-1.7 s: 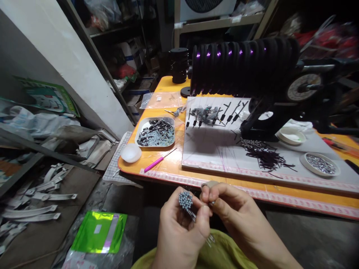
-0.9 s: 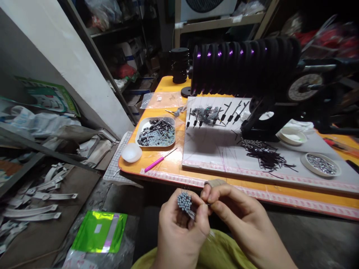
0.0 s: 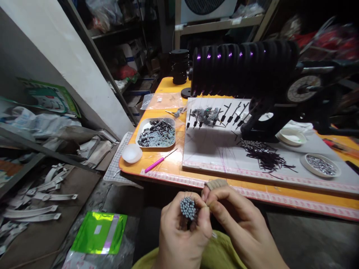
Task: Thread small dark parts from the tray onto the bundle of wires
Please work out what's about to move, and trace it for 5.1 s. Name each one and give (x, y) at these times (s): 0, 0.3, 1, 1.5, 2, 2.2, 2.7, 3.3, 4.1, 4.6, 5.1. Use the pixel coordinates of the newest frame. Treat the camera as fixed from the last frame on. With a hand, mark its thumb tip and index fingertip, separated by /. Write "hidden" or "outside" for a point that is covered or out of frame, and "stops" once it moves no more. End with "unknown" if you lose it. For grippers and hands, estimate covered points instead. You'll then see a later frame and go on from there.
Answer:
left hand: (208, 207)/(205, 212) (213, 210)/(207, 213) (210, 205)/(206, 214) (209, 203)/(203, 211) (214, 209)/(205, 215) (207, 204)/(200, 208) (217, 208)/(206, 211) (214, 206)/(205, 210) (207, 204)/(200, 208) (213, 207)/(205, 212) (215, 212)/(207, 216)
right hand: (210, 202)/(208, 211) (210, 202)/(209, 216) (238, 213)/(216, 223) (217, 206)/(211, 207) (222, 214)/(221, 233) (222, 214)/(210, 203) (220, 208)/(217, 223) (222, 210)/(215, 217) (219, 210)/(213, 210) (229, 227)/(212, 218) (222, 217)/(223, 231)

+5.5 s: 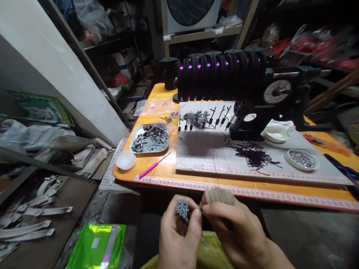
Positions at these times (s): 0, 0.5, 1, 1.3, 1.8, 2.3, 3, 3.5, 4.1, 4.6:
bundle of wires with blue-gray tips: (183, 210) (187, 212) (181, 209) (183, 210) (183, 210) (184, 209) (182, 221) (191, 226) (174, 206) (165, 199)
left hand: (201, 208)/(197, 214) (205, 213)/(200, 219) (198, 206)/(197, 214) (200, 206)/(197, 215) (199, 208)/(195, 217) (198, 206)/(196, 217) (189, 209)/(187, 213) (197, 216)/(198, 216) (186, 201)/(183, 206) (175, 194)/(180, 194)
right hand: (215, 216)/(204, 214) (206, 214)/(203, 202) (211, 213)/(211, 199) (212, 215)/(209, 192) (213, 213)/(204, 194) (212, 212)/(203, 188) (207, 206)/(205, 185) (207, 204)/(206, 187) (195, 209)/(194, 212) (197, 202)/(194, 210)

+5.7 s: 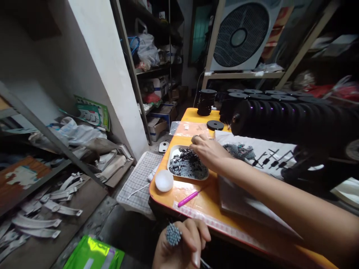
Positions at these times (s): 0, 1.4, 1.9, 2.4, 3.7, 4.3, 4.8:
bundle of wires with blue-gray tips: (174, 236) (189, 157) (184, 145) (183, 143) (220, 229) (229, 245) (229, 249)
left hand: (184, 239)/(193, 251) (193, 154)/(196, 158) (191, 147)/(196, 148) (191, 146)/(189, 146) (239, 237)/(245, 245) (258, 256)/(252, 256) (264, 265)/(250, 268)
right hand: (192, 153)/(190, 151) (213, 171)/(222, 177) (210, 168)/(213, 171) (196, 163)/(197, 163) (279, 262)/(276, 260) outside/(274, 268) (280, 266)/(276, 262)

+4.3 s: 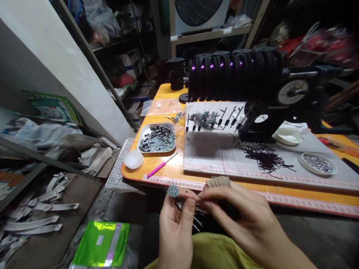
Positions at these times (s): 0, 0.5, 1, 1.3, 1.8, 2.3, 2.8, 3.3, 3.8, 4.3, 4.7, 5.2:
bundle of wires with blue-gray tips: (175, 195) (176, 198) (180, 202) (180, 203) (181, 203) (184, 205) (184, 205) (186, 204) (187, 205) (188, 205) (184, 202) (181, 203)
left hand: (193, 197)/(194, 198) (197, 201)/(193, 207) (197, 205)/(194, 213) (201, 204)/(195, 214) (207, 209)/(195, 213) (209, 216)/(198, 214) (208, 216)/(199, 215) (209, 216)/(199, 214) (209, 217)/(200, 216) (211, 218)/(202, 216) (209, 209)/(199, 213) (207, 207)/(196, 212)
right hand: (210, 204)/(202, 201) (211, 199)/(205, 197) (207, 204)/(207, 202) (208, 205)/(205, 205) (207, 207)/(204, 207) (215, 211)/(204, 210) (214, 211)/(206, 204) (212, 209)/(204, 201) (211, 207)/(207, 200) (207, 204)/(207, 199) (212, 213)/(209, 205) (209, 210)/(218, 204)

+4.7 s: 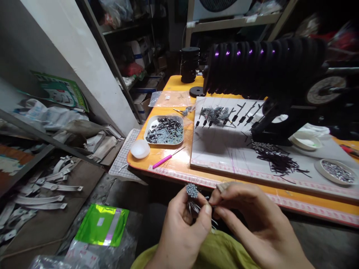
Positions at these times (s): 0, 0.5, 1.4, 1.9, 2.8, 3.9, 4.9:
bundle of wires with blue-gray tips: (192, 195) (189, 196) (187, 198) (187, 199) (186, 199) (189, 197) (194, 199)
left hand: (220, 205)/(207, 207) (217, 202)/(204, 206) (211, 204)/(203, 207) (216, 205)/(203, 207) (216, 205)/(200, 209) (216, 204)/(204, 210) (213, 209)/(207, 213)
right hand: (222, 209)/(221, 200) (219, 206)/(230, 201) (216, 209)/(225, 194) (219, 206)/(231, 199) (217, 209)/(228, 199) (220, 219)/(211, 204) (220, 213)/(213, 219)

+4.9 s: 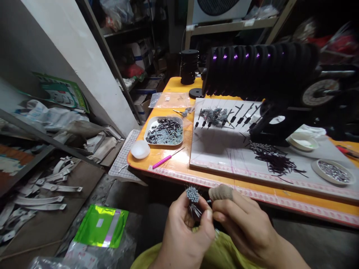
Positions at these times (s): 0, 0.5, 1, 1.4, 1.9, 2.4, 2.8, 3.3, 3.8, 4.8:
left hand: (211, 208)/(206, 212) (208, 203)/(203, 209) (218, 209)/(210, 215) (215, 204)/(206, 215) (216, 206)/(207, 212) (224, 209)/(208, 211) (215, 205)/(204, 213) (211, 205)/(206, 211) (214, 211)/(208, 214) (222, 211)/(211, 214)
right hand: (218, 212)/(212, 217) (223, 213)/(226, 211) (221, 215)/(226, 220) (240, 230)/(232, 187) (221, 210)/(229, 203) (218, 209)/(231, 199) (237, 215)/(227, 190) (222, 211)/(233, 204) (216, 213)/(221, 214) (215, 214)/(222, 211)

